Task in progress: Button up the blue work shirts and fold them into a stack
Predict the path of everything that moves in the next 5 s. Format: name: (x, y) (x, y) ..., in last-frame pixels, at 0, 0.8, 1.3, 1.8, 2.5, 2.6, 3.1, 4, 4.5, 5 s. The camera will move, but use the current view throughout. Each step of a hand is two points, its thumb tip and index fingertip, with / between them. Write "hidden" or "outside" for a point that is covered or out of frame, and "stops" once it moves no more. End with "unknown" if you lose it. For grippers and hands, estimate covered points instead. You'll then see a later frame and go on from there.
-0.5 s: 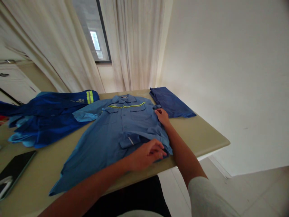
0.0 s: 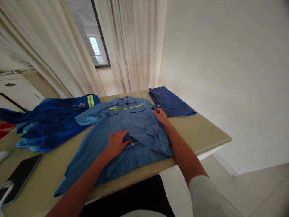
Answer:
light blue work shirt with yellow chest stripe: (123, 131) (120, 135) (119, 135) (120, 137) (124, 142) (124, 142) (123, 141) (126, 142) (129, 141) (131, 139)
left hand: (130, 139)/(129, 134) (117, 162)/(119, 158) (121, 177)/(125, 175) (75, 184)/(76, 173) (127, 162)/(128, 148) (129, 161)/(130, 148) (128, 162)/(129, 149) (127, 162)/(126, 150) (125, 125)/(128, 120) (125, 123)/(128, 118)
right hand: (152, 111)/(155, 109) (143, 154)/(135, 146) (151, 157)/(140, 150) (167, 147)/(160, 137) (153, 105)/(154, 109) (149, 103)/(150, 106) unknown

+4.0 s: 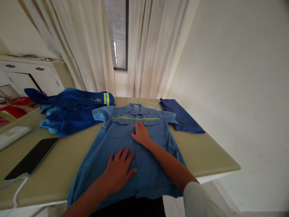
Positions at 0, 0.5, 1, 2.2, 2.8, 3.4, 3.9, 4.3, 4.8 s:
left hand: (134, 165)/(134, 152) (135, 129)/(138, 124) (135, 126)/(138, 122) stops
right hand: (133, 132)/(134, 128) (138, 128)/(138, 128) (140, 123)/(139, 123) stops

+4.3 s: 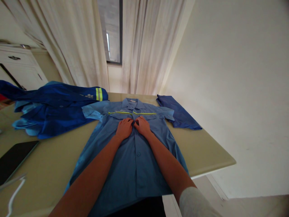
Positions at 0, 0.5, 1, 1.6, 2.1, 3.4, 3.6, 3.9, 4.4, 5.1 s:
left hand: (130, 125)/(134, 122) (130, 124)/(134, 122) (130, 125)/(134, 120) (130, 125)/(134, 120) (130, 125)/(134, 121) (136, 127)/(138, 122) (135, 126)/(135, 120) (133, 122)/(135, 119) (134, 128)/(135, 129) (132, 124)/(133, 125)
right hand: (135, 122)/(135, 122) (136, 122)/(135, 122) (135, 122)/(134, 122) (136, 121)/(135, 122) (137, 123)/(137, 122) (139, 118)/(139, 117) (133, 122)/(136, 119) (133, 131)/(136, 128) (136, 130)/(136, 131) (134, 128)/(134, 129)

